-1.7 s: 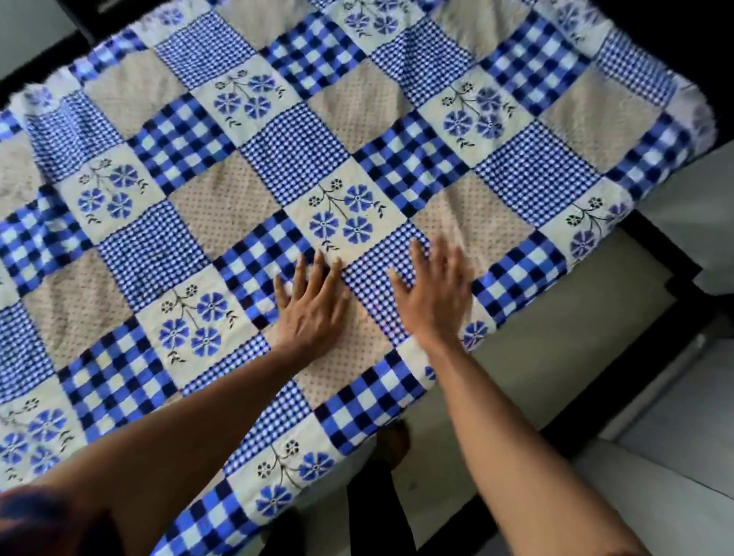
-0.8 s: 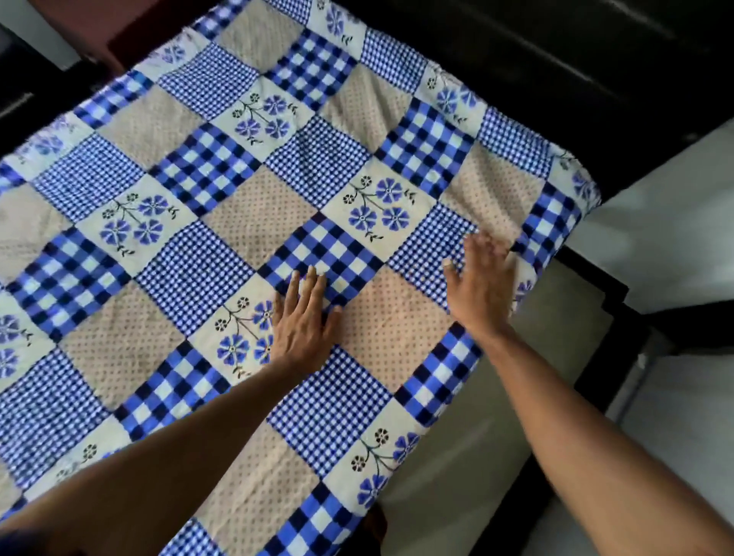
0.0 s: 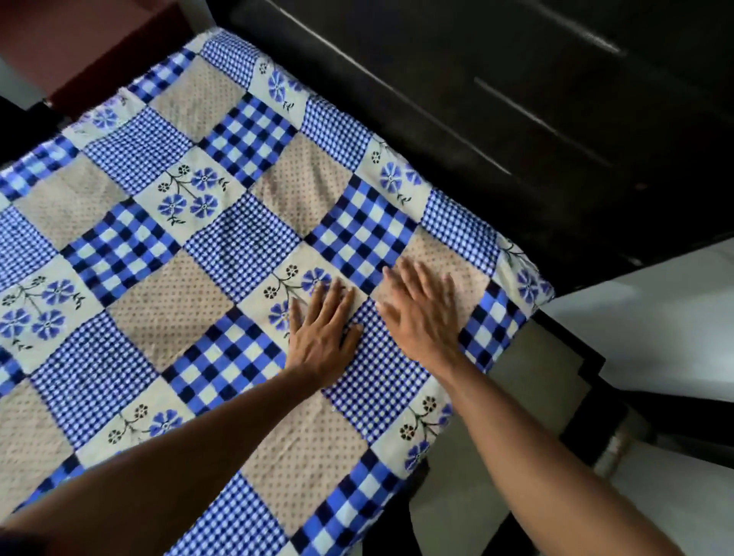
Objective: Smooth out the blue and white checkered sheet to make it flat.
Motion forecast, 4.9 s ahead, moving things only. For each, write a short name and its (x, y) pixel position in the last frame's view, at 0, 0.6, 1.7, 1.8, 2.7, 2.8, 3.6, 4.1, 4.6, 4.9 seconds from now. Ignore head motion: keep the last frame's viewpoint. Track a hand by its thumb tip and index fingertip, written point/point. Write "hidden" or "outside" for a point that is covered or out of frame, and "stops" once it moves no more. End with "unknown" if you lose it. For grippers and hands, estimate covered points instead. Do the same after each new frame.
blue and white checkered sheet: (206, 298) (292, 262) (320, 253) (310, 257) (206, 302) (189, 320) (38, 518) outside outside outside
left hand: (359, 323)/(348, 286) (447, 246)/(443, 214) (418, 262)/(399, 229) (420, 270)/(400, 236) (287, 317)/(266, 293) (281, 349)/(261, 321) outside outside outside outside
right hand: (382, 301)/(395, 267) (476, 253)/(490, 249) (488, 276)/(497, 261) (442, 277)/(448, 253) (325, 334)/(326, 305) (342, 341)/(342, 309) outside outside outside outside

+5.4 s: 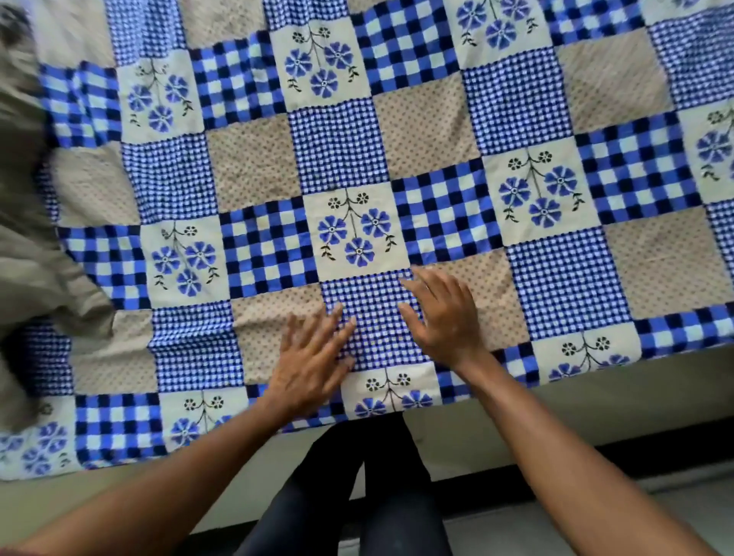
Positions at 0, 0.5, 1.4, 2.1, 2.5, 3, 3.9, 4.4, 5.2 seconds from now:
blue and white checkered sheet: (396, 195) (313, 222) (181, 263) (48, 327) (2, 353) outside outside outside outside
left hand: (348, 356)/(348, 314) (253, 426)/(243, 392) (180, 328)/(173, 298) (5, 479)/(9, 447) outside outside outside outside outside
right hand: (403, 301)/(407, 280) (295, 422)/(275, 389) (172, 426)/(161, 411) (50, 496)/(46, 460) outside outside outside outside outside/(7, 422)

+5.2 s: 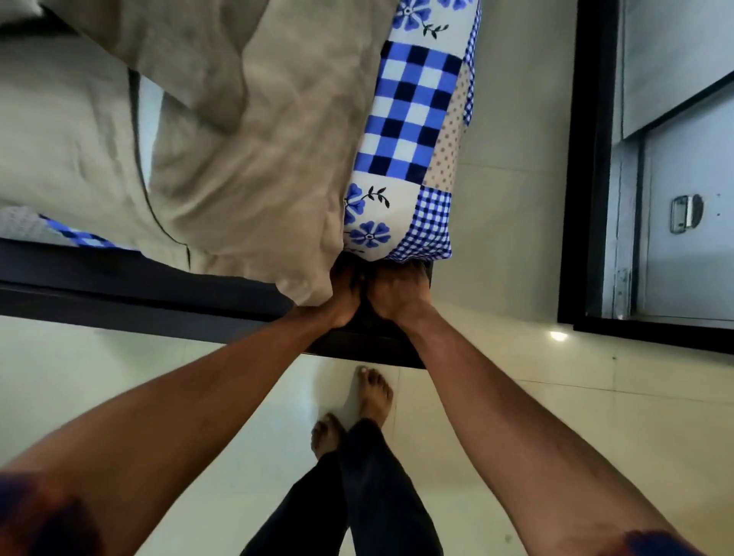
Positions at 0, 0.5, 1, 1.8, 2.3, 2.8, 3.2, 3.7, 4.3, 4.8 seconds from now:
blue and white checkered sheet: (413, 132) (423, 114) (423, 114) (423, 114) outside outside outside outside outside outside
left hand: (355, 274)/(353, 269) (278, 328)/(280, 322) outside outside outside outside outside outside outside outside
right hand: (367, 273)/(375, 262) (301, 338)/(302, 330) outside/(38, 259) outside outside outside outside outside outside outside

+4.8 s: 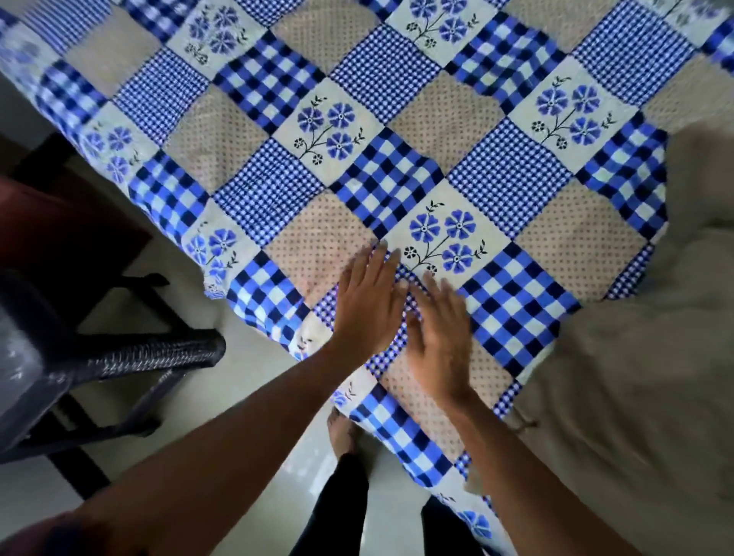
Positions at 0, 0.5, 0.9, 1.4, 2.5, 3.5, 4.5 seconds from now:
blue and white checkered sheet: (378, 166) (368, 175) (354, 185) (363, 188) (352, 136) (256, 105) (250, 65)
left hand: (400, 282)/(393, 251) (270, 231)/(250, 210) (222, 238)/(189, 218) (375, 310)/(381, 274) (249, 174)/(230, 153) (133, 141)/(103, 122) (95, 82)/(79, 68)
right hand: (414, 311)/(418, 282) (408, 278)/(435, 250) (277, 382)/(284, 345) (334, 434)/(336, 390) (301, 221)/(323, 191) (175, 167)/(199, 145) (162, 95)/(189, 78)

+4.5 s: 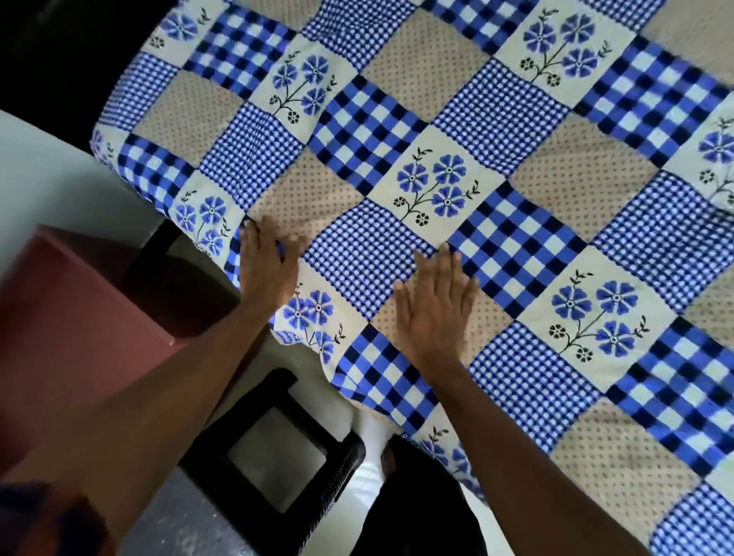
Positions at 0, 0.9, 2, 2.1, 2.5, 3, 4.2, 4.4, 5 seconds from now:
blue and white checkered sheet: (482, 218) (477, 168) (457, 120) (455, 114) (445, 127) (423, 113) (335, 104) (337, 112) (327, 96)
left hand: (293, 244)/(267, 224) (345, 236)/(339, 211) (330, 89)/(314, 65) (365, 92)/(364, 64) (332, 79)/(331, 52) (259, 66)/(241, 42) (114, 123)/(114, 123) (114, 120)/(113, 122) (123, 154)/(143, 165)
right hand: (404, 283)/(425, 251) (412, 245)/(446, 219) (354, 125)/(367, 98) (386, 113)/(402, 90) (374, 113)/(402, 94) (415, 72)/(447, 56) (210, 164)/(222, 138) (223, 167)/(238, 142) (136, 155)/(133, 133)

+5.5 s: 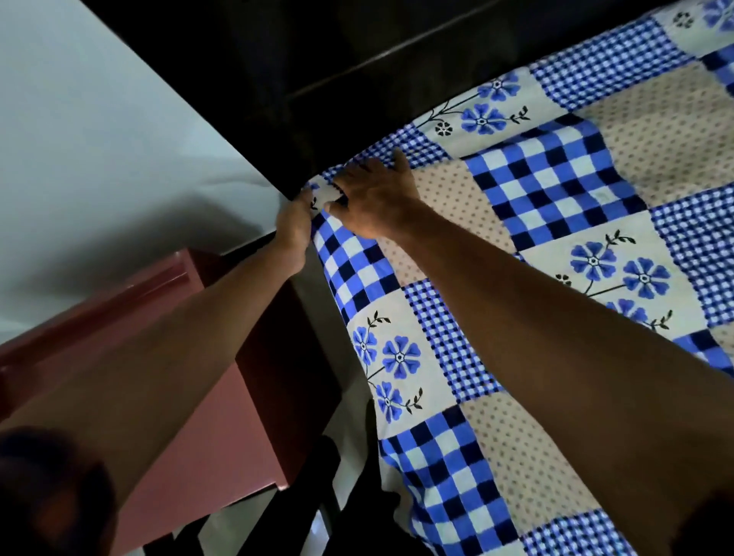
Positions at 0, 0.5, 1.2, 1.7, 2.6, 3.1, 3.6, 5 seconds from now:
blue and white checkered sheet: (573, 269) (564, 226) (594, 278) (640, 315) (693, 339) (696, 291) (604, 280) outside
left hand: (310, 194)/(325, 204) (332, 215)/(331, 198) (331, 213)/(321, 193) (340, 207)/(325, 188) (503, 242)/(504, 195) (485, 134)/(459, 117) (488, 104)/(457, 128) (610, 83)/(578, 62)
right hand: (328, 200)/(338, 171) (324, 185)/(344, 167) (356, 186)/(356, 166) (477, 318)/(516, 295) (582, 282)/(627, 260) (535, 158)/(553, 126) (498, 99)/(503, 93) (632, 38)/(619, 31)

